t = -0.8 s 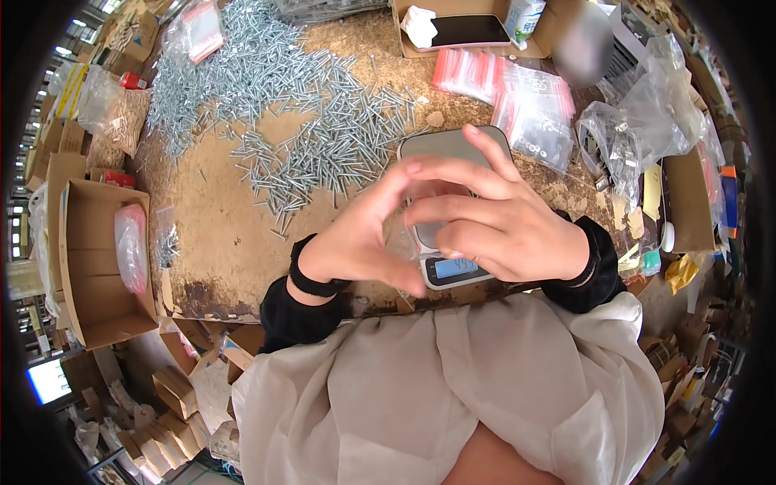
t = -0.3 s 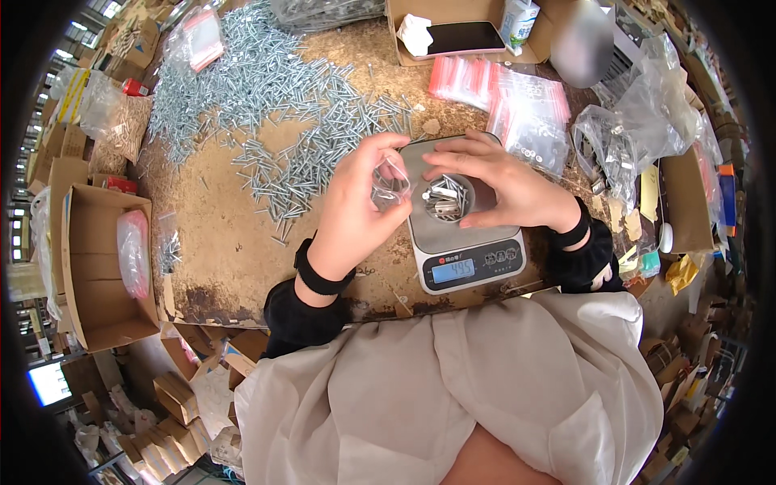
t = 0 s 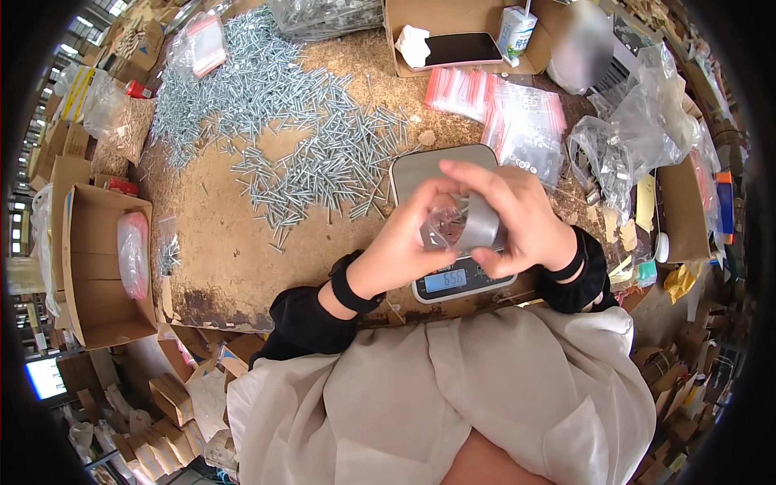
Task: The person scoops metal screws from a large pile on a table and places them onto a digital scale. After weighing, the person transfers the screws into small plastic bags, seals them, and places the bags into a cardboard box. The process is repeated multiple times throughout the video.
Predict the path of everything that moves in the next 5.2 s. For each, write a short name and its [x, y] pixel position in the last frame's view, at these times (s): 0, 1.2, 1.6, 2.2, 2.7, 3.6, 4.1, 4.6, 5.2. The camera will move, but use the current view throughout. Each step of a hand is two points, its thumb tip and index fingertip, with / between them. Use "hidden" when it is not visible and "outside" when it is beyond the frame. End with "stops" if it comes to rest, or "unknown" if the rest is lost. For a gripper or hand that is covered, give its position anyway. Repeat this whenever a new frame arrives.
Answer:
small clear zip bag: [438, 228] [431, 234] [424, 235] [452, 240] [474, 255] [170, 247] stops
small translucent plastic cup: [475, 223] [474, 187] [469, 191] stops
batch of silver screws: [453, 226] [431, 234] [425, 240] [450, 245] [323, 251] [170, 255] stops
handful of silver screws: hidden hidden hidden hidden hidden hidden [308, 166] [299, 152] [470, 190]
left hand: [459, 254]/[461, 186] [458, 260]/[455, 163] [447, 258]/[427, 145] [447, 232]/[443, 224] [462, 250]/[457, 246] [241, 207]/[223, 186] [313, 182]/[308, 155] [314, 150]/[310, 142] [471, 176]/[470, 164]
right hand: [475, 245]/[445, 162] [485, 215]/[462, 152] [454, 251]/[442, 216] [469, 237]/[482, 231] [465, 252]/[476, 248] [476, 218]/[489, 219] [476, 197]/[483, 198] [482, 183]/[488, 183] [513, 151]/[515, 148]

